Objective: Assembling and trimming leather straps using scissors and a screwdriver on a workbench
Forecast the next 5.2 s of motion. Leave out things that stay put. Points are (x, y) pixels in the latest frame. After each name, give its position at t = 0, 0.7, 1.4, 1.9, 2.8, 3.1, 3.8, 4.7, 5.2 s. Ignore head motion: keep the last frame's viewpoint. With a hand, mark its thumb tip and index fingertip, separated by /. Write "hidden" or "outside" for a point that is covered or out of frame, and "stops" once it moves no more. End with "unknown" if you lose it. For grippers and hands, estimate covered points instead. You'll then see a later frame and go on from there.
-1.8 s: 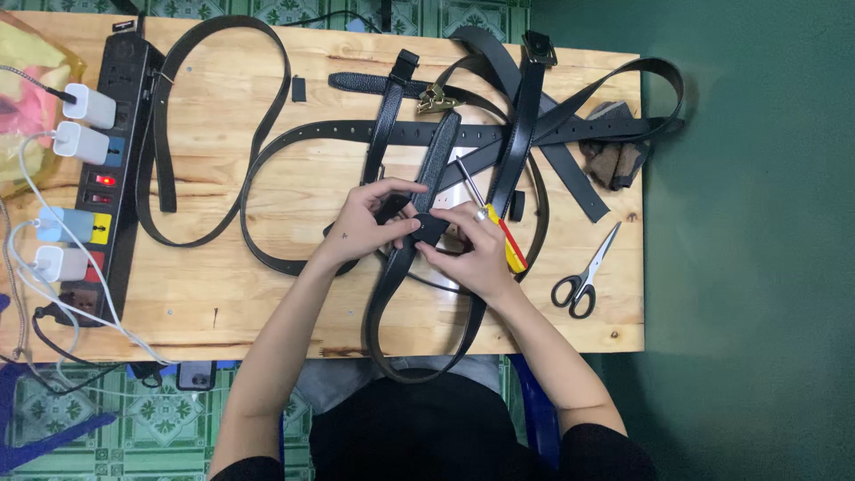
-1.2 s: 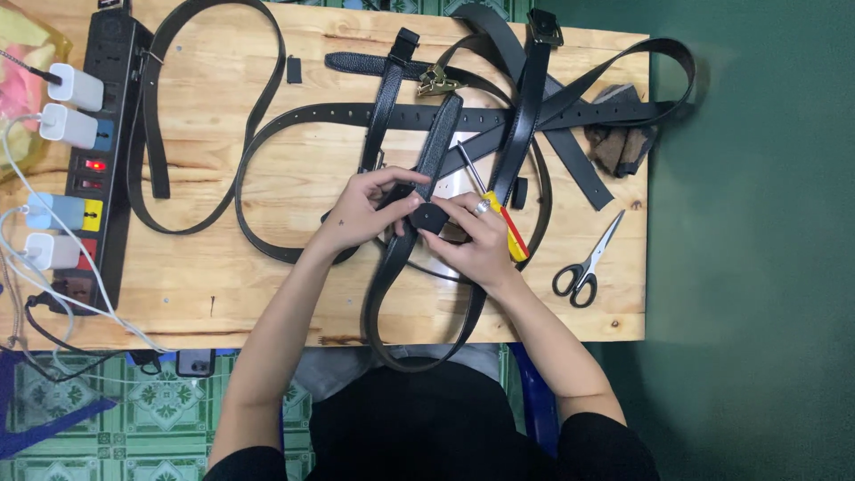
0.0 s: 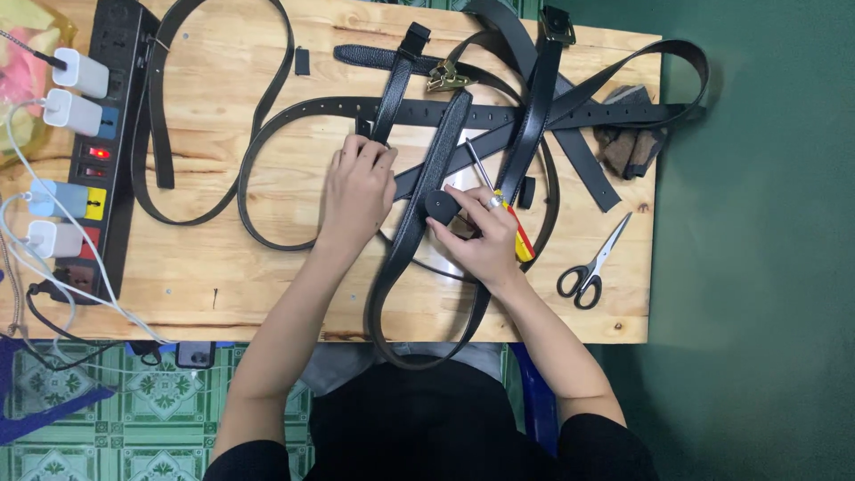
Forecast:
left hand: (387, 172)/(393, 154) (391, 170)/(390, 170) (412, 177)/(419, 180) (442, 194)/(444, 199) (447, 197)/(450, 198) (450, 205)/(449, 200) (443, 213)/(441, 206) stops
right hand: (433, 215)/(446, 187) (434, 212)/(447, 184) (432, 211)/(447, 182) (436, 215)/(449, 185) (448, 208)/(459, 184) (449, 208)/(460, 186) (441, 213)/(447, 191) stops

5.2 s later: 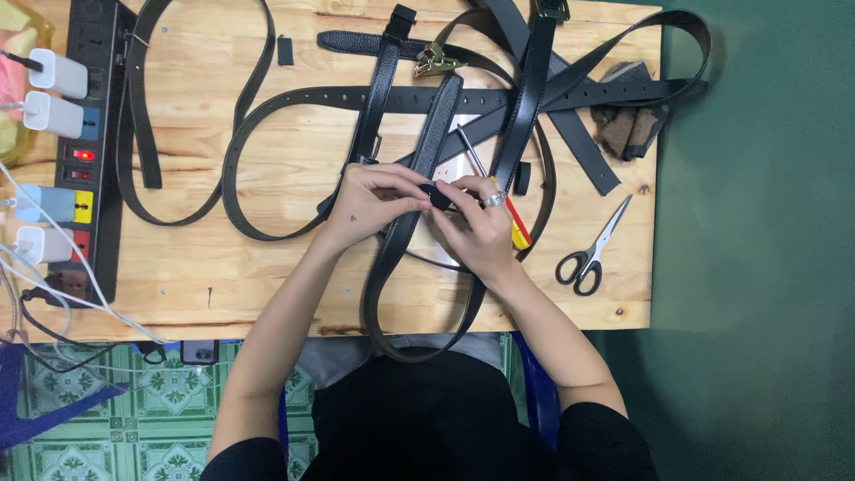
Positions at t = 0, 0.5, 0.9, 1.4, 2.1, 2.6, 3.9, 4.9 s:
metal buckle with black leather tab: (440, 198) (440, 197) (437, 198) (440, 196) (431, 192) (427, 200) (431, 177) (438, 178)
left hand: (429, 205)/(427, 196) (428, 203)/(425, 192) (426, 198)/(423, 183) (429, 196)/(430, 182) (427, 200)/(426, 185) (427, 204)/(425, 185) (423, 188)/(423, 165) (431, 201)/(426, 179)
right hand: (433, 202)/(437, 185) (431, 203)/(435, 186) (430, 203)/(431, 182) (427, 205)/(434, 179) (423, 203)/(424, 194) (419, 203)/(420, 199) (433, 201)/(434, 204) (446, 195)/(444, 196)

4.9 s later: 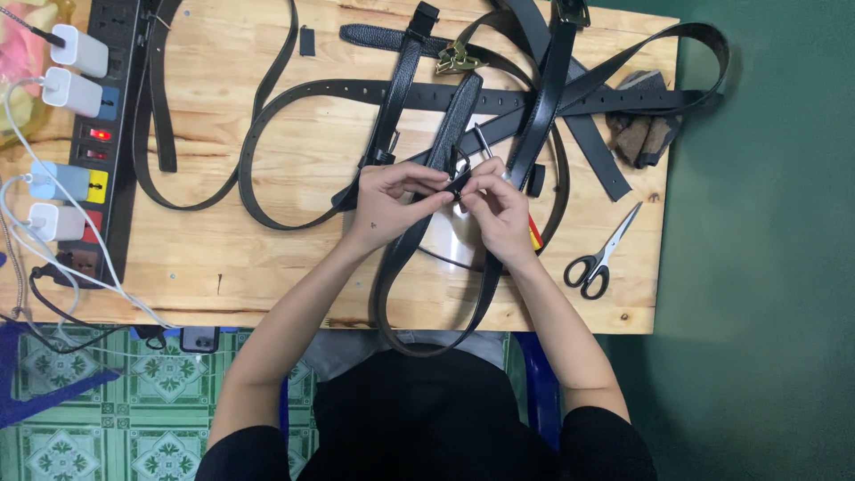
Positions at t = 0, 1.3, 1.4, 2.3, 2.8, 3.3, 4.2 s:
left hand: (450, 197)/(446, 175) (450, 188)/(447, 177) (453, 188)/(453, 181) (449, 189)/(454, 189) stops

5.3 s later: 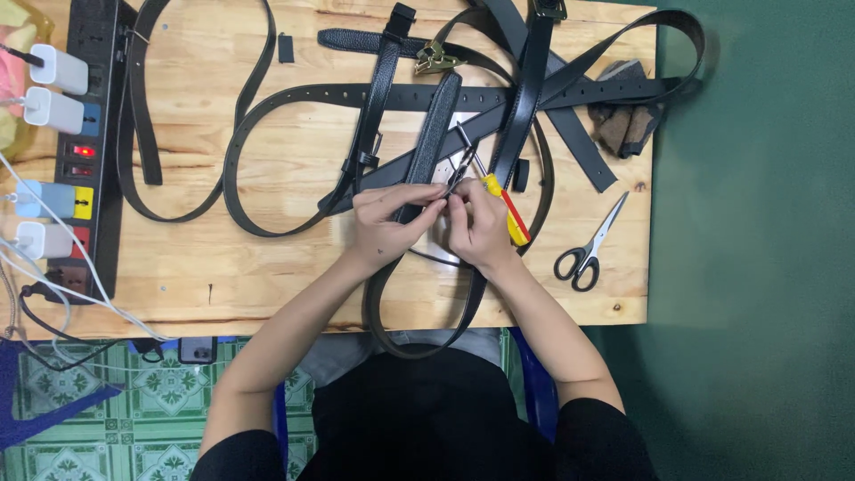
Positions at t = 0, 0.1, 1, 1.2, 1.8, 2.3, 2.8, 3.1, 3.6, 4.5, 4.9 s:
metal buckle with black leather tab: (461, 167) (462, 165) (461, 165) (463, 164) (464, 166) (461, 171) (458, 173) (462, 176) (451, 194) (447, 208) (447, 208)
black perforated leather strap: (341, 94) (341, 94) (341, 94) (341, 94) (341, 94) (341, 94) (341, 94) (341, 94) (341, 94) (286, 109) (305, 114)
left hand: (442, 196)/(445, 190) (442, 197)/(446, 191) (444, 201)/(445, 191) (442, 198)/(442, 191) (446, 201)/(444, 191) (447, 202)/(446, 188) (447, 199)/(451, 196) (452, 206)/(453, 202) (377, 150)/(388, 147) (285, 177)/(301, 170) (384, 285)/(386, 282)
right hand: (455, 195)/(454, 202) (461, 196)/(457, 208) (458, 196)/(456, 206) (452, 199)/(459, 202) (455, 196)/(456, 205) (460, 194)/(457, 206) (457, 199)/(454, 208) (455, 202)/(462, 212) (449, 230)/(467, 223) (574, 232)/(609, 235) (382, 301)/(373, 261)

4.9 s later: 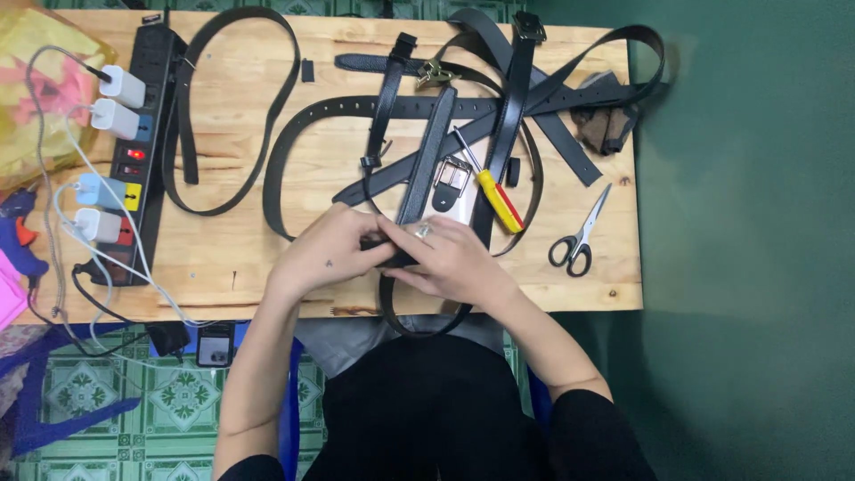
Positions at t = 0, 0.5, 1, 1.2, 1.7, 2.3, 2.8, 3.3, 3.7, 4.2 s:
black perforated leather strap: (327, 107) (301, 115) (305, 133) (302, 142) (341, 132) (302, 162) (258, 167) (195, 174) (384, 75) (364, 191)
left hand: (391, 248)/(393, 248) (322, 219)/(331, 224) (245, 264)/(236, 231) (299, 276)/(313, 234) (330, 159)/(319, 97) (257, 210)/(204, 213) unknown
right hand: (390, 264)/(382, 223) (426, 225)/(445, 164) (504, 152)/(511, 122) (396, 132)/(369, 118) (362, 128)/(361, 110) (391, 147)/(388, 125) (366, 134)/(352, 125) (498, 46)/outside outside outside

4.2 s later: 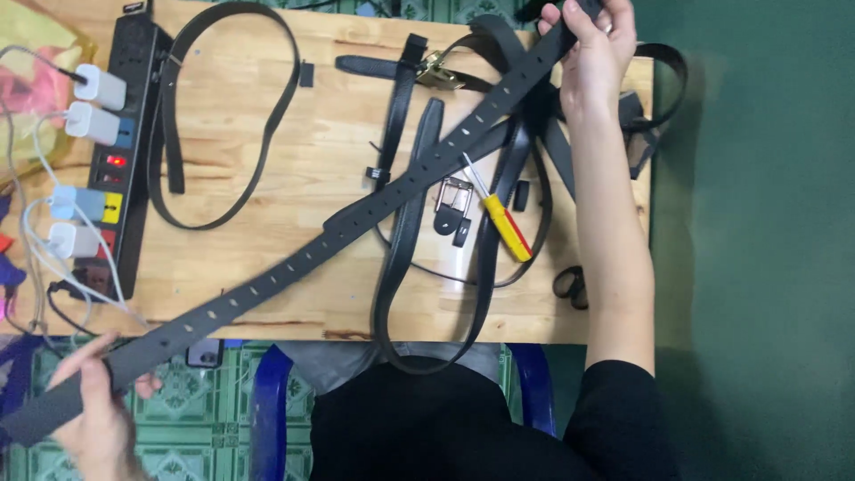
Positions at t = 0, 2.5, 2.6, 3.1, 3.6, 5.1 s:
black perforated leather strap: (367, 214) (367, 257) (372, 262) (417, 278) (420, 252) (389, 276)
black-handled scissors: (572, 283) (572, 283) (572, 283) (572, 283) (572, 283) (589, 273)
left hand: (94, 360)/(115, 332) (161, 460)/(139, 461) (163, 439)/(137, 439) (431, 236)/(424, 205) (471, 176)/(473, 150) (422, 141)/(428, 137)
right hand: (568, 2)/(597, 5) (487, 157)/(461, 143) (491, 159)/(464, 144) (474, 188)/(490, 149) (495, 161)/(486, 152) (580, 296)/(598, 300)

